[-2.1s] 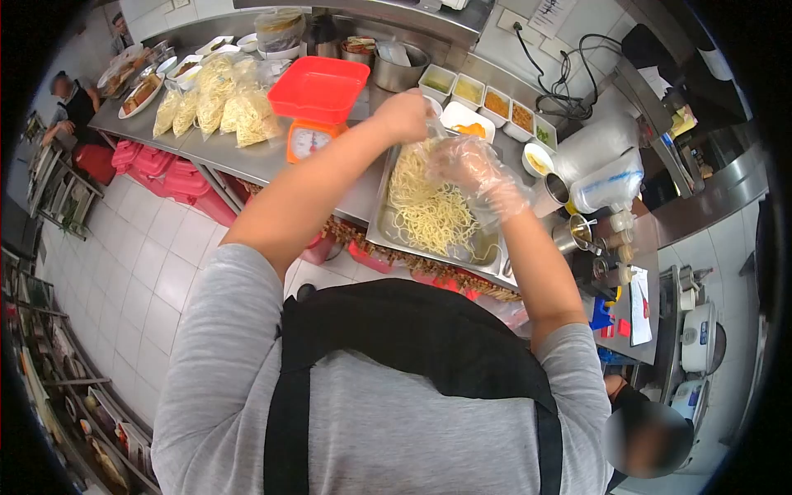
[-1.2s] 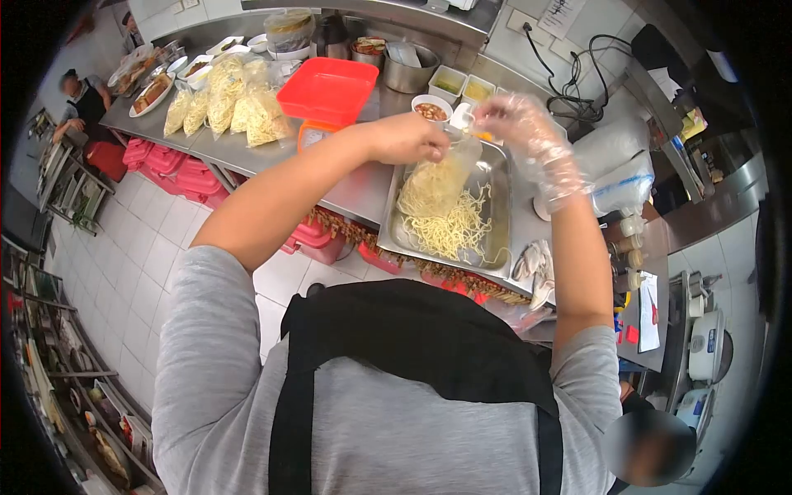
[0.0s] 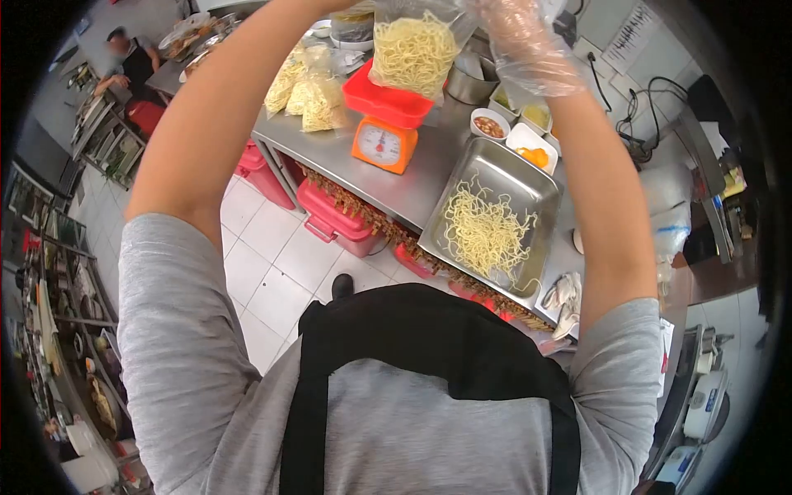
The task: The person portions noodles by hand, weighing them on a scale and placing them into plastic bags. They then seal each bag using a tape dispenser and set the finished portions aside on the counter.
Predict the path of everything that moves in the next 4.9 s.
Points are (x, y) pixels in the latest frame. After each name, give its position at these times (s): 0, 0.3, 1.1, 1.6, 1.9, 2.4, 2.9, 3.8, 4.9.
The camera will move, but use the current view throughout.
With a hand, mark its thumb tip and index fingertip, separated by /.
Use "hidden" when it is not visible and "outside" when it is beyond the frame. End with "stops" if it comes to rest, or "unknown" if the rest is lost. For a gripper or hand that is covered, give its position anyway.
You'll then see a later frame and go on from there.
large clear bag of noodles: (415, 49) (387, 74) (374, 90) (318, 31) (213, 106) (256, 97) stops
left hand: outside (339, 52)/(336, 49) (355, 104)/(337, 48) outside (198, 48)/(206, 50) (266, 92)/(253, 83) (252, 91)/(236, 88) (299, 119)/(281, 95) (458, 218)/(459, 202)
right hand: outside/(473, 4) (417, 60)/(415, 49) (499, 208)/(498, 196) (510, 234)/(510, 226) (516, 202)/(519, 187) (527, 251)/(537, 234) (507, 207)/(510, 200) (539, 252)/(540, 252) (505, 284)/(508, 284)

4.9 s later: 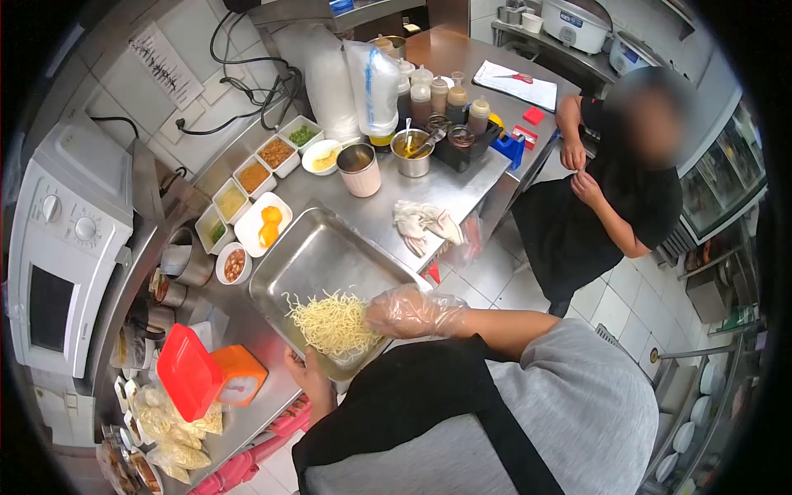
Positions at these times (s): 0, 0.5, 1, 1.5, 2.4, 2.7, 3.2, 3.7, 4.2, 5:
small clear plastic noodle bag: hidden hidden hidden hidden (156, 393) (172, 376) (181, 359) (173, 389) (165, 439) (352, 324)
left hand: (308, 348)/(295, 339) (297, 358)/(284, 348) (292, 379)/(284, 369) (269, 419)/(262, 412) (140, 396)/(144, 394) (154, 359)/(153, 355) (169, 347)/(168, 342) (194, 333)/(192, 325) (150, 418)/(143, 417) (298, 343)/(302, 337)
right hand: (378, 326)/(379, 320) (434, 219)/(443, 198) (513, 160)/(516, 141) (384, 194)/(385, 191) (282, 280)/(290, 265) (286, 287)/(294, 273) (289, 289)/(297, 277) (271, 344)/(271, 336) (238, 431)/(212, 395) (379, 280)/(375, 280)

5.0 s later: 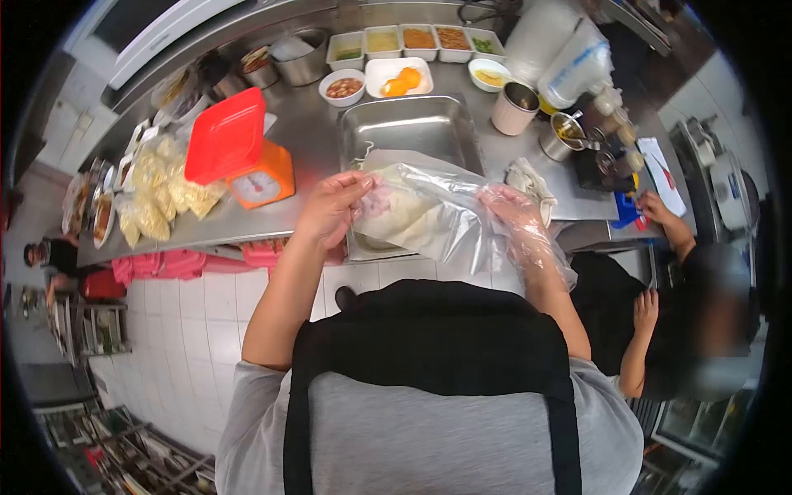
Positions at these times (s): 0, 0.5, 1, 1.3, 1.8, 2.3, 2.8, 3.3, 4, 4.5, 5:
small clear plastic noodle bag: (427, 208) (451, 217) (444, 210) (441, 180) (323, 176) (317, 172) (320, 170) (329, 164) (403, 95) (384, 133) (379, 119)
pile of loose yellow noodles: (396, 213) (396, 213) (396, 213) (396, 213) (390, 202) (398, 213) (383, 227) (398, 163) (425, 166) (389, 130) hidden
left hand: (369, 181)/(375, 179) (401, 219)/(396, 212) (423, 230)/(417, 224) (389, 210)/(388, 196) (346, 225)/(329, 204) (351, 222)/(326, 198) (348, 221)/(326, 193) (347, 214)/(327, 184) (377, 142)/(394, 111) (386, 144)/(386, 123) (366, 80)/(369, 63)
right hand: (484, 193)/(477, 192) (443, 252)/(435, 232) (472, 207)/(481, 208) (440, 214)/(424, 210) (363, 147)/(364, 142) (439, 217)/(426, 194) (368, 213)/(359, 188) (402, 185)/(398, 175) (426, 136)/(410, 144) (380, 130)/(376, 130) (378, 59)/(385, 58)

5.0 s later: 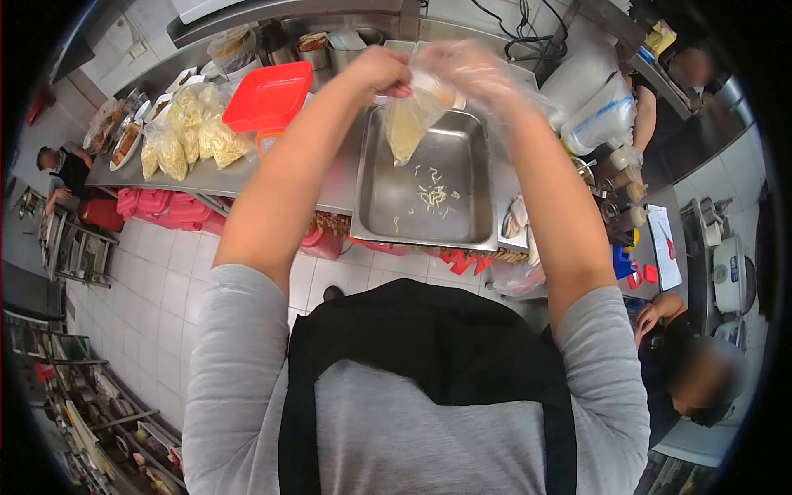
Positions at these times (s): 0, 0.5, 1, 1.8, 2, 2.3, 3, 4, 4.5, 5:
small clear plastic noodle bag: (410, 118) (347, 125) (351, 125) (351, 125) (351, 125) (351, 125) (351, 125) (341, 151) (348, 133) (348, 133)
clear disposable plastic glove: hidden hidden hidden hidden hidden hidden hidden hidden (445, 148) (425, 103)
left hand: (408, 78)/(414, 66) (336, 98)/(347, 78) (365, 202)/(351, 186) (363, 201)/(354, 186) (365, 199)/(357, 185) (367, 199)/(360, 187) (372, 172)/(352, 152) (327, 117)/(324, 90) (444, 197)/(447, 186) (424, 217)/(430, 198)
right hand: (423, 60)/(429, 62) (420, 193)/(415, 183) (413, 213)/(404, 211) (403, 227)/(404, 222) (377, 223)/(383, 211) (368, 259)/(387, 234) (388, 193)/(392, 199) (333, 92)/(337, 93) (444, 108)/(426, 118) (426, 57)/(411, 75)

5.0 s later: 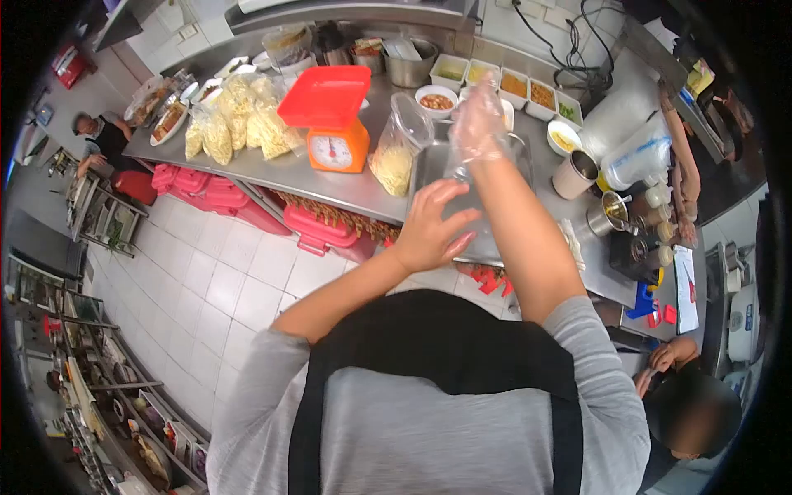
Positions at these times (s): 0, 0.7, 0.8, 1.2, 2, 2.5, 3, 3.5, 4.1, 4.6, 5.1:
small clear plastic noodle bag: (400, 148) (400, 148) (400, 148) (400, 148) (389, 153) (315, 220) (304, 205) (254, 218) (295, 176) (267, 230) (422, 157)
clear disposable plastic glove: (478, 124) (478, 168) (478, 182) (510, 182) (458, 179) stops
left hand: (469, 235)/(477, 218) (470, 171)/(492, 160) (467, 164)/(485, 156) (455, 154)/(458, 144) (341, 238)/(336, 220) (326, 206)/(324, 178) (299, 187)/(299, 200) (255, 216)/(256, 225) (267, 218)/(260, 236) (279, 212)/(272, 218) (416, 151)/(423, 146)
right hand: (484, 79)/(468, 95) (471, 149)/(466, 148) (486, 162)/(480, 158) (557, 201)/(556, 186) (387, 140)/(398, 87) (270, 172)/(265, 162) (314, 118)/(322, 126) (240, 131)/(255, 131) (207, 236)/(180, 205) (292, 214)/(305, 208) (482, 193)/(473, 214)

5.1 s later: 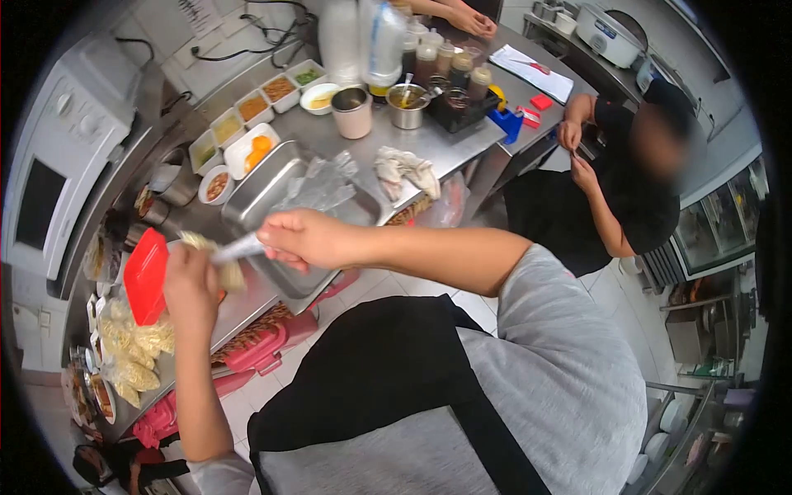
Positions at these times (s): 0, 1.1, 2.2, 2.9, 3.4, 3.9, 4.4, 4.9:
small clear plastic noodle bag: (219, 260) (339, 216) (336, 228) (355, 258) (385, 253) (260, 304) (201, 282) (192, 281)
left hand: (210, 264)/(208, 257) (318, 246)/(313, 229) (339, 247)/(346, 243) (359, 248)/(361, 237) (381, 253)/(376, 243) (250, 360)/(215, 340) (202, 408)/(200, 395) (177, 421)/(172, 416)
right hand: (259, 246)/(275, 261) (337, 258)/(329, 245) (364, 247)/(360, 238) (369, 239)/(369, 233) (365, 211)/(364, 210) (275, 328)/(244, 282) (205, 342)/(192, 299) (161, 326)/(142, 311)

